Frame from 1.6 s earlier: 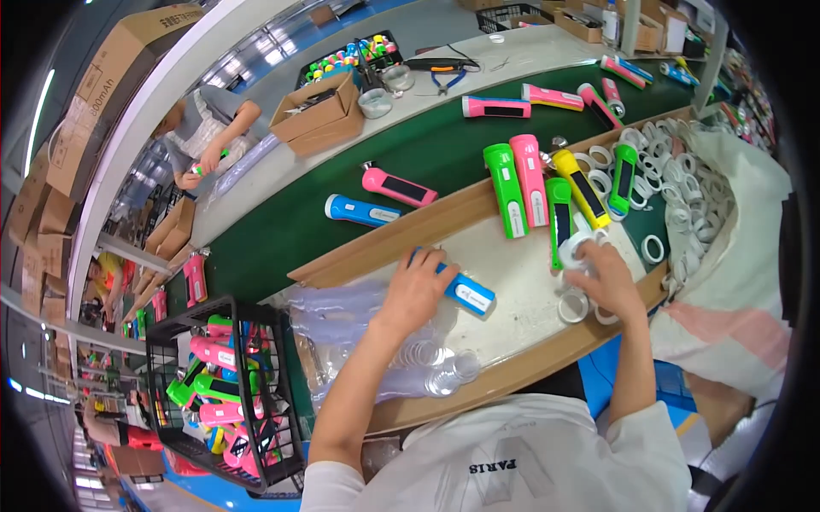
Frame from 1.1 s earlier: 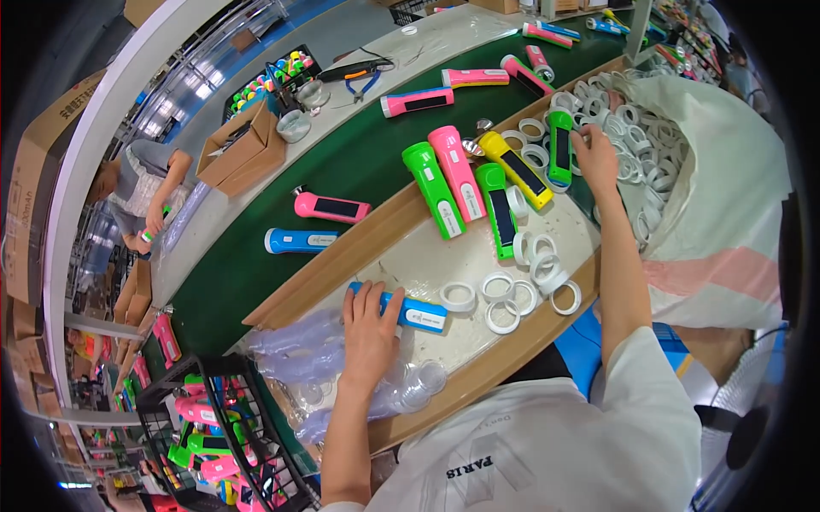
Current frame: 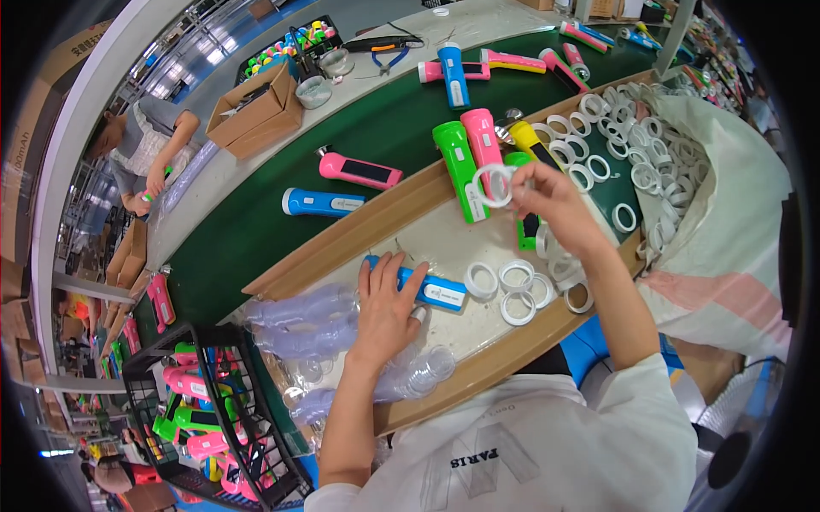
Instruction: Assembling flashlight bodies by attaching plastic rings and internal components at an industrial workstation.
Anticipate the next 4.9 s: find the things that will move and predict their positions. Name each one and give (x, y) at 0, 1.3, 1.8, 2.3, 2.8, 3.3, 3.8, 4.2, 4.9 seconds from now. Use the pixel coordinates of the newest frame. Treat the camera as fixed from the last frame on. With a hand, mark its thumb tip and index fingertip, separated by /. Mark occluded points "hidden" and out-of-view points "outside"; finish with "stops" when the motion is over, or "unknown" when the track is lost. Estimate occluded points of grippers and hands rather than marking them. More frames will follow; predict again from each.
pink and green flashlight: (360, 170) (360, 170) (360, 170) (360, 170) (360, 170) (360, 170) (411, 137) (428, 173) (467, 311)
white plastic ring: (495, 186) (438, 261) (440, 263) (437, 267) (435, 271) (448, 254) (460, 238) (473, 220) (462, 233)
left hand: (410, 311)/(426, 266) (350, 278)/(346, 244) (360, 253)/(348, 230) (352, 292)/(356, 285) (342, 281)/(343, 277) (428, 198)/(430, 189) (421, 144)/(409, 141) (384, 228)/(383, 206) (404, 351)/(408, 305)
right hand: (517, 189)/(513, 182) (458, 238)/(443, 253) (458, 237)/(441, 256) (453, 241)/(436, 259) (452, 244)/(434, 263) (470, 228)/(437, 245) (483, 218)/(462, 237) (498, 205)/(467, 209) (477, 223)/(448, 215)

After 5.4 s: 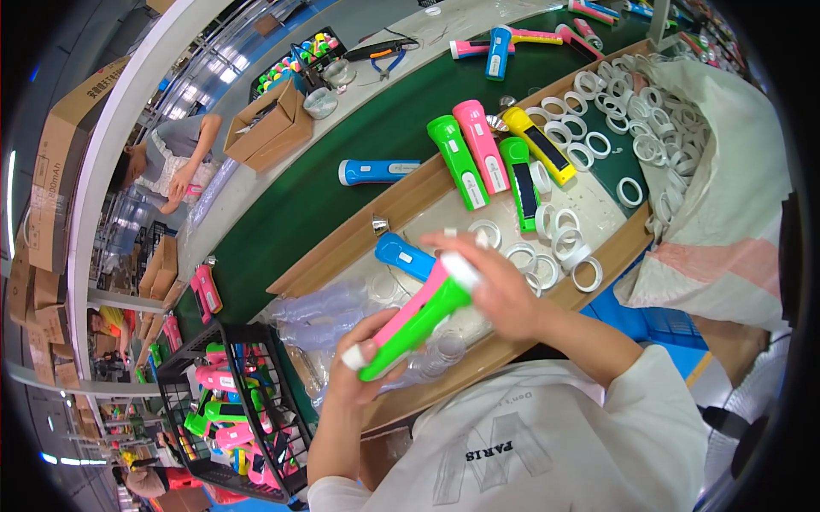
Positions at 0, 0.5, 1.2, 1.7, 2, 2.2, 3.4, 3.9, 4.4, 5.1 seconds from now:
pink and green flashlight: (415, 319) (437, 319) (441, 328) (440, 312) (460, 344) (461, 383) (373, 272) (407, 168) stops
white plastic ring: (461, 270) (468, 276) (475, 283) (458, 262) (452, 296) (463, 316) (373, 218) (398, 161) stops
white plastic ring: (487, 291) (487, 291) (487, 291) (487, 291) hidden hidden (486, 297) (484, 283) (471, 300) (476, 288)
clear plastic lens: hidden hidden hidden hidden hidden hidden hidden hidden (452, 294) (417, 311)
left hand: (384, 352)/(405, 317) (425, 349)/(427, 319) (437, 358)/(428, 314) (449, 349)/(425, 310) (498, 381)/(480, 340) (479, 429)/(501, 386) (347, 283)/(378, 273) (432, 309)/(428, 284) (451, 288)/(453, 279) (424, 280)/(423, 274)
right hand: (470, 300)/(432, 251) (465, 247)/(443, 253) (477, 278)/(450, 269) (477, 248)/(450, 241) (459, 289)/(452, 271) (496, 307)/(468, 301) (471, 311)/(481, 286) (471, 297)/(479, 275) (451, 331)/(465, 272) (463, 306)/(468, 262)

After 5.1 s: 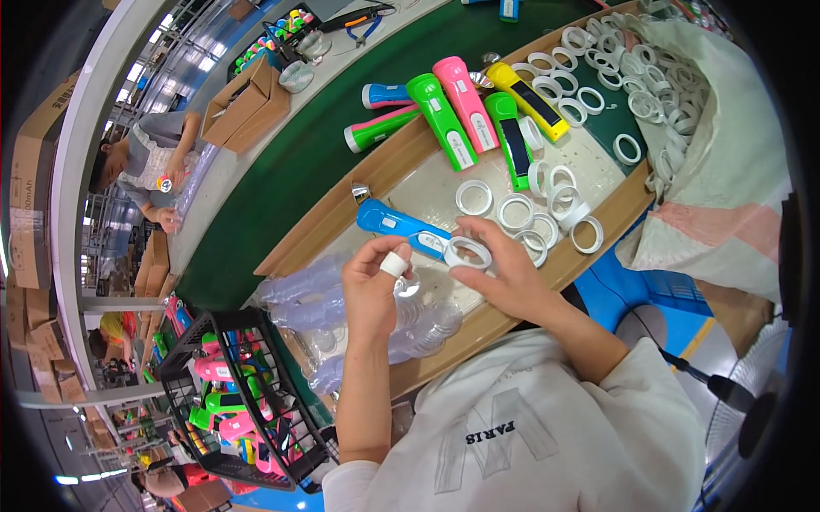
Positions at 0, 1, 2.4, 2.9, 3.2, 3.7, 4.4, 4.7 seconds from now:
blue and yellow flashlight: (407, 230) (408, 212) (422, 289) (427, 306) (417, 322) (414, 350) (423, 294) (433, 274)
white plastic ring: (468, 255) (469, 246) (476, 242) (482, 254) (459, 277) (469, 333) (452, 252) (462, 231)
clear plastic lens: (406, 283) (470, 246) (476, 242) hidden hidden hidden hidden hidden
left hand: (411, 250)/(410, 243) (437, 251)/(429, 212) (412, 330)/(396, 290) (414, 345)/(404, 305) (406, 353)/(402, 309) (416, 376)/(407, 335) (416, 335)/(399, 300) (423, 317)/(412, 287)
right hand: (455, 275)/(457, 227) (497, 211)/(451, 236) (493, 213)/(460, 216) (496, 239)/(453, 238) (462, 294)/(438, 246) (455, 348)/(419, 317) (430, 229)/(419, 250) (444, 207)/(429, 235)

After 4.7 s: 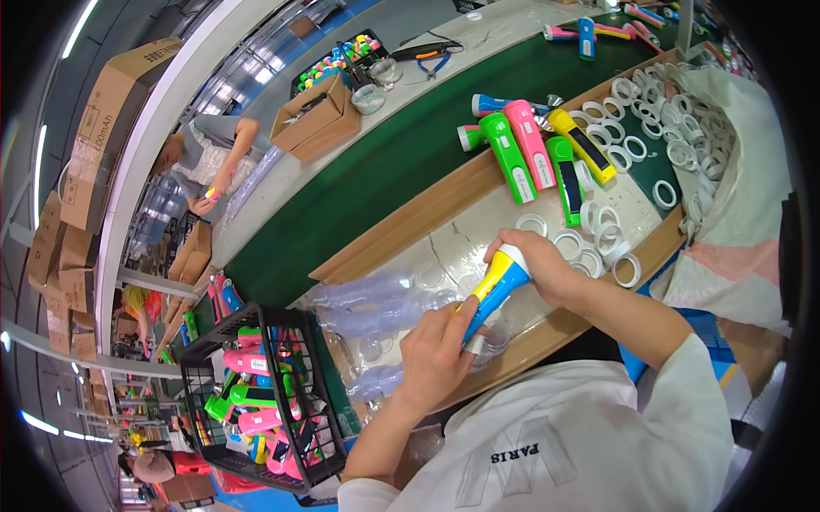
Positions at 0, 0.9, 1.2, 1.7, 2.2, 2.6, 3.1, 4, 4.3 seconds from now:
blue and yellow flashlight: (488, 293) (508, 303) (504, 292) (483, 291) (489, 325) (492, 297) (524, 327) (448, 263) (421, 101)
white plastic ring: (515, 259) (545, 266) (540, 260) (514, 262) (512, 251) (510, 241) (532, 268) (446, 209) (394, 109)
left hand: (473, 334)/(470, 302) (495, 334)/(490, 294) (488, 332)/(488, 289) (468, 331)/(470, 293) (484, 346)/(478, 304) (472, 311)/(484, 290) (517, 368)/(526, 328) (423, 270)/(454, 266) (456, 238)/(444, 220)
right hand: (503, 234)/(486, 258) (529, 237)/(510, 259) (511, 225)/(501, 256) (504, 237)/(487, 251) (514, 258)/(492, 275) (522, 213)/(491, 226) (545, 265)/(531, 259) (531, 260)/(541, 240) (555, 286)/(569, 261)

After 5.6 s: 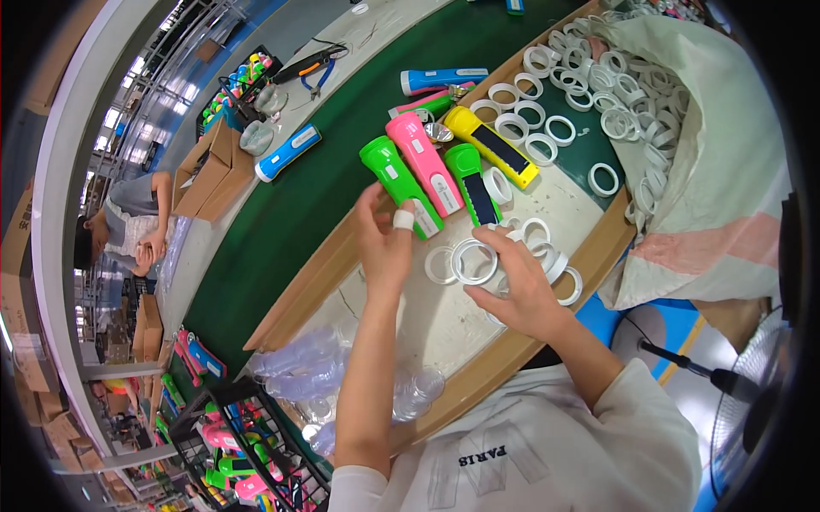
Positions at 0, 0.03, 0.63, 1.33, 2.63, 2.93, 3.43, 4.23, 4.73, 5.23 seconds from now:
green and pink flashlight: (401, 187) (403, 186) (365, 350) (359, 410) (429, 363) (423, 401) (422, 390) (410, 415) (346, 150) (346, 150)
white plastic ring: (474, 261) (473, 263) (451, 286) (427, 359) (453, 327) (463, 369) (426, 352) (401, 372) (307, 164) (307, 164)
white plastic ring: (442, 265) (442, 265) (442, 265) (442, 265) (442, 265) (442, 265) (442, 265) (442, 265) (442, 266) (459, 289)
left hand: (431, 216)/(410, 199) (427, 209)/(399, 190) (335, 389)/(341, 330) (351, 417)/(344, 378) (422, 378)/(418, 348) (431, 391)/(416, 356) (447, 382)/(421, 349) (438, 399)/(439, 375) (386, 334)/(380, 300) (433, 276)/(429, 257)
right hand: (476, 288)/(482, 234) (474, 290)/(477, 236) (450, 306)/(454, 242) (445, 359)/(427, 318) (452, 282)/(432, 307) (454, 298)/(435, 321) (444, 316)/(424, 291) (436, 318)/(428, 290) (446, 294)/(442, 266) (462, 315)/(457, 250)

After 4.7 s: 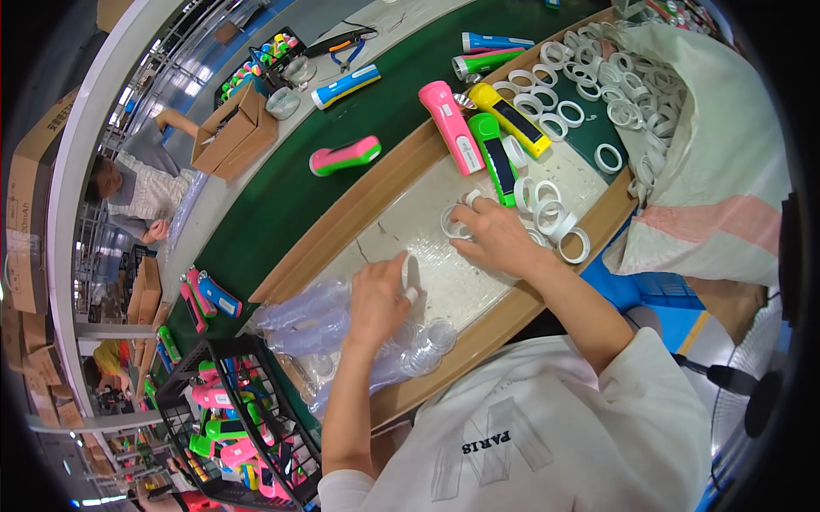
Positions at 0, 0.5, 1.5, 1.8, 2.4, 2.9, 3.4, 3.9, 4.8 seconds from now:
pink and yellow flashlight: (452, 128) (452, 128) (398, 289) (387, 311) (430, 385) (458, 276) (461, 297) (440, 312) (451, 299)
white plastic ring: (459, 221) (479, 233) (464, 237) (458, 258) hidden hidden (502, 272) (473, 278) (465, 243)
left hand: (400, 286)/(397, 251) (455, 218)/(451, 202) (387, 347)/(378, 274) (377, 359)/(366, 296) (420, 400)/(429, 341) (431, 327)/(439, 281) (441, 339)/(447, 287) (434, 344)/(431, 294) (434, 326)/(449, 294)
right hand: (461, 248)/(459, 221) (480, 261)/(479, 194) (462, 269)/(464, 195) (461, 289)/(458, 234) (469, 398)/(442, 343) (465, 228)/(449, 249) (471, 253)/(459, 258) (472, 271)/(449, 265) (488, 229)/(455, 228)

